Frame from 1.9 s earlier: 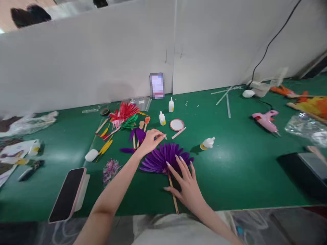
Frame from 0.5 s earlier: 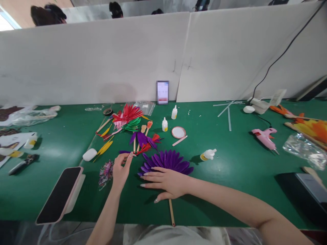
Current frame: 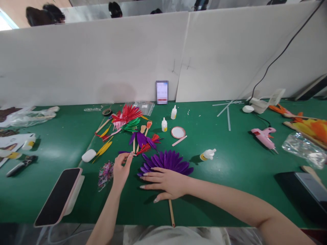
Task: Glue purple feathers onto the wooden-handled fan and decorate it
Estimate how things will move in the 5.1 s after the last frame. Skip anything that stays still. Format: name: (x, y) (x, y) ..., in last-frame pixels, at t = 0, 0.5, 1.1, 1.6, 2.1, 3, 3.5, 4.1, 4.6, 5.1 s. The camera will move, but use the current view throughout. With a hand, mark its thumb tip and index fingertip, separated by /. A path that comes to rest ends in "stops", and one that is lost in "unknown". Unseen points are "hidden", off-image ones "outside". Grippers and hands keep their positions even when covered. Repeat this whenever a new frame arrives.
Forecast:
left hand: (132, 155)/(133, 156) (131, 155)/(132, 156) (131, 156)/(132, 156) (176, 206)/(184, 179) (174, 205)/(182, 179) unknown
right hand: (156, 204)/(143, 188) (156, 203)/(143, 191) (157, 207)/(143, 191) (191, 162)/(192, 165) (187, 163)/(189, 171) (189, 165)/(190, 174) (189, 167)/(188, 171) (190, 169)/(187, 170) (193, 171)/(192, 168) (163, 214)/(154, 182)

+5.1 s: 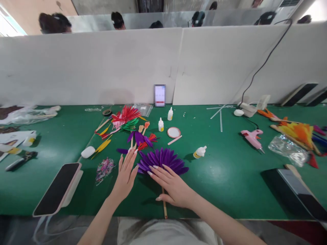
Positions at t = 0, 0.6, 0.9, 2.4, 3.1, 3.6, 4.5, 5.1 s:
left hand: (136, 168)/(137, 153) (130, 172)/(132, 158) (147, 187)/(151, 170) (156, 179)/(157, 176) (150, 173)/(150, 168) (158, 167)/(159, 156) (142, 162)/(142, 156) (149, 177)/(152, 170)
right hand: (156, 203)/(149, 174) (151, 205)/(142, 176) (173, 170)/(169, 157) (171, 177)/(171, 176) (177, 177)/(176, 173) (189, 166)/(189, 158) (181, 168)/(180, 162) (182, 173)/(178, 164)

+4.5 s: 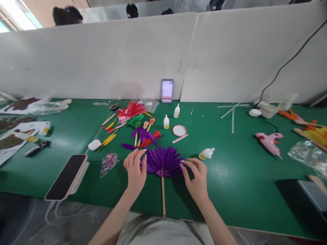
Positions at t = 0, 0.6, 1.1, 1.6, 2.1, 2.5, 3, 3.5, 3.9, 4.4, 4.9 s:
left hand: (145, 159)/(146, 153) (152, 174)/(155, 167) (151, 174)/(153, 167) (151, 174)/(154, 167) (150, 174)/(153, 167) (150, 173)/(153, 167) (132, 145)/(129, 141) (155, 138)/(155, 131) (152, 141)/(155, 133) (145, 140)/(145, 130) (143, 137)/(146, 134)
right hand: (185, 169)/(184, 163) (186, 174)/(182, 164) (183, 173)/(178, 164) (181, 175)/(175, 165) (179, 177)/(175, 164) (188, 172)/(189, 159) (190, 178)/(192, 178) (193, 177)/(193, 176) (194, 178)/(193, 175) (195, 178)/(194, 175) (190, 178)/(189, 175)

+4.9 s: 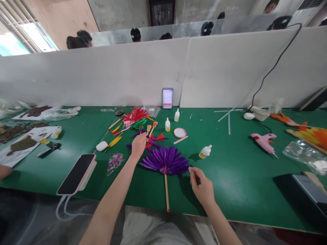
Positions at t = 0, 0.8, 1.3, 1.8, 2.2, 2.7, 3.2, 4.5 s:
bunch of loose purple feathers: (145, 137) (152, 133) (155, 136) (158, 143) (157, 144) (154, 146) (155, 141) (156, 142)
left hand: (147, 138)/(149, 135) (155, 149)/(160, 144) (151, 138)/(151, 139) (150, 139)/(151, 140) (155, 141)/(154, 147) (153, 141)/(148, 149) (151, 140)/(153, 139) (141, 135)/(141, 136)
right hand: (191, 173)/(190, 171) (159, 131)/(157, 134) (158, 135)/(159, 141) (161, 135)/(158, 134) (158, 137)/(157, 141) (156, 138)/(159, 145) (148, 146)/(150, 152) (153, 146)/(157, 152)

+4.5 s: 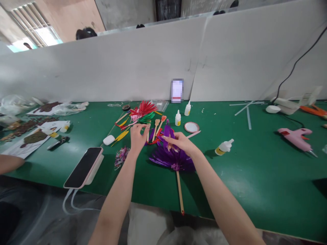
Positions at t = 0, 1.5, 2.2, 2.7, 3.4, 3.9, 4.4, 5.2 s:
bunch of loose purple feathers: (168, 133) (145, 136) stops
left hand: (149, 128)/(149, 128) (161, 137)/(161, 141) (163, 135)/(163, 140) (164, 136)/(164, 140) (163, 134)/(160, 142) (164, 136)/(159, 143) stops
right hand: (164, 138)/(168, 145) (169, 129)/(165, 128) (166, 133)/(164, 132) (168, 131)/(166, 133) (165, 134)/(165, 132) (167, 131)/(166, 133) (170, 129)/(166, 133) (171, 129)/(168, 133)

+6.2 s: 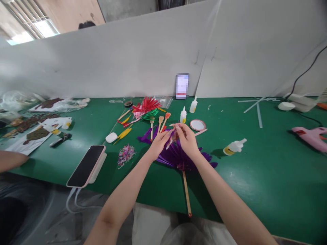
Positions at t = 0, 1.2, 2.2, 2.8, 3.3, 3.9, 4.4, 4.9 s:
left hand: (171, 132)/(173, 138) (171, 132)/(171, 141) (173, 133)/(172, 141) (168, 130)/(167, 138) (169, 133)/(166, 141) (172, 132)/(174, 137) (171, 132)/(174, 136) (169, 131)/(172, 137)
right hand: (177, 127)/(174, 128) (177, 126)/(177, 128) (183, 126)/(181, 133) (174, 128)/(174, 130) (172, 131)/(174, 132) (175, 128)/(179, 130) (176, 128)/(179, 130) (184, 124)/(185, 128)

